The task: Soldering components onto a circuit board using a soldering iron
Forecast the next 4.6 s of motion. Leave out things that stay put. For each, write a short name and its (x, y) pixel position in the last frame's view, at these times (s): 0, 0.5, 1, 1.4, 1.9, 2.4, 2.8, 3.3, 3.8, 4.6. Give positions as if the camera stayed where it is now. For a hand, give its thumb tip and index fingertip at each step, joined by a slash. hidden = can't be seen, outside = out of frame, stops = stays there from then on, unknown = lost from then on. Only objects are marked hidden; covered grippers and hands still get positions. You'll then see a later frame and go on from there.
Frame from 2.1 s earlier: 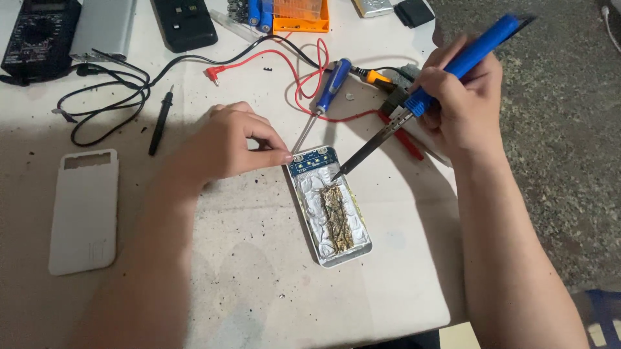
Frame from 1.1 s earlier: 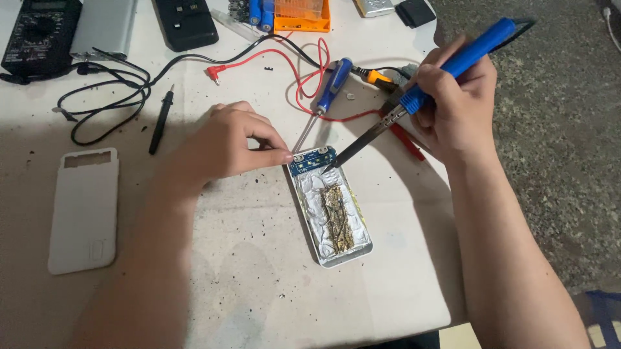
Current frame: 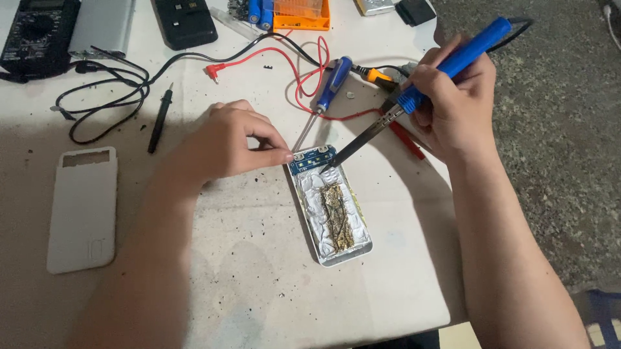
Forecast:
left hand: (290, 159)/(284, 159) (302, 179)/(280, 164) stops

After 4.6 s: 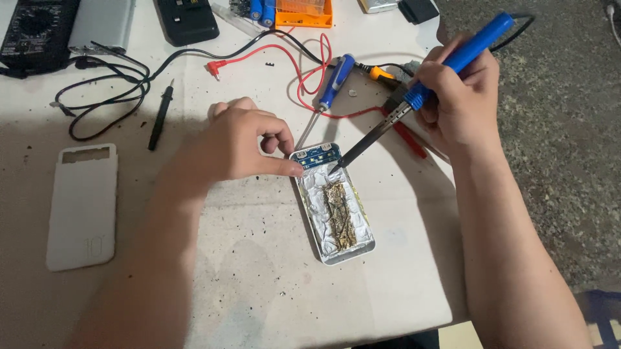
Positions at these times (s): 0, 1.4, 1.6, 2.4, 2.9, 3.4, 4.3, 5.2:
blue soldering iron: (417, 95) (419, 95) (425, 94) (430, 97) (431, 97) (434, 97) (437, 94) (433, 98)
right hand: (420, 66)/(437, 74) (423, 67)/(439, 74) (429, 66)/(443, 75) (431, 71)/(448, 75) (432, 70)/(448, 77) (436, 70)/(453, 74) (440, 69)/(461, 76) (433, 70)/(447, 76)

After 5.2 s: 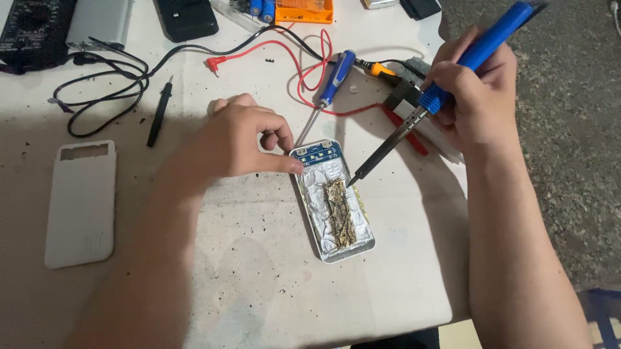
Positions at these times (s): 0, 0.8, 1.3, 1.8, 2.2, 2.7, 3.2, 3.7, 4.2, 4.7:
right hand: (434, 69)/(448, 75) (433, 70)/(446, 74) (433, 68)/(450, 75) (431, 69)/(449, 72) (430, 68)/(446, 70) (438, 68)/(454, 70) (432, 69)/(448, 72) (430, 67)/(447, 69) (438, 67)/(457, 64) (430, 70)/(447, 74)

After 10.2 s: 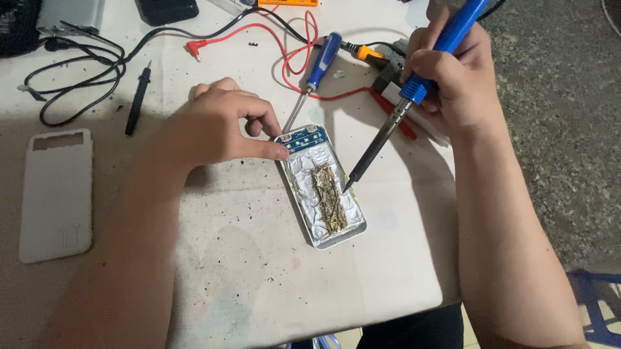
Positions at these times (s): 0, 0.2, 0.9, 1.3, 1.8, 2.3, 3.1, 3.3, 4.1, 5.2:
blue soldering iron: (414, 89) (415, 87) (409, 81) (417, 67) (392, 64) (390, 71) (392, 71) (386, 74) (394, 72) (387, 76)
left hand: (286, 162)/(273, 142) (285, 162)/(272, 143) (284, 135)/(269, 135) (283, 128)/(256, 139) (291, 142)/(289, 129) (294, 149)/(297, 131) stops
right hand: (413, 57)/(429, 52) (412, 57)/(430, 59) (404, 53)/(419, 56) (421, 38)/(435, 41) (397, 34)/(403, 37) (394, 40)/(410, 30) (394, 40)/(415, 30) (386, 44)/(403, 37) (401, 35)/(417, 29) (384, 45)/(404, 36)

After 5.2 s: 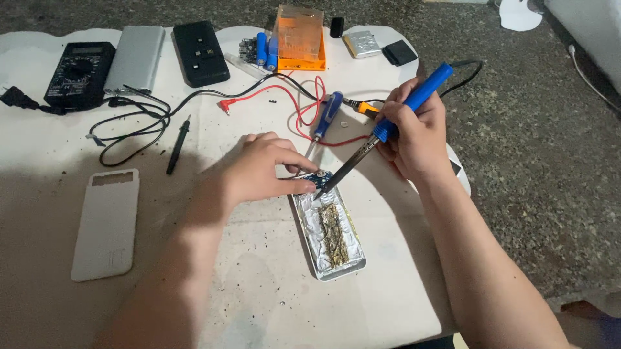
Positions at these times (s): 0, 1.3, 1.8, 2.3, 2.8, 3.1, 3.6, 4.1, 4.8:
blue soldering iron: (384, 129) (387, 129) (386, 131) (383, 133) (390, 127) (387, 130) (386, 131) (377, 134) (373, 136)
left hand: (310, 189)/(312, 171) (308, 188)/(310, 170) (311, 187)/(313, 170) (309, 189)/(311, 171) (308, 189)/(307, 176) (309, 198)/(290, 193) (306, 222)/(313, 182) (309, 229)/(320, 182) (310, 223)/(320, 188)

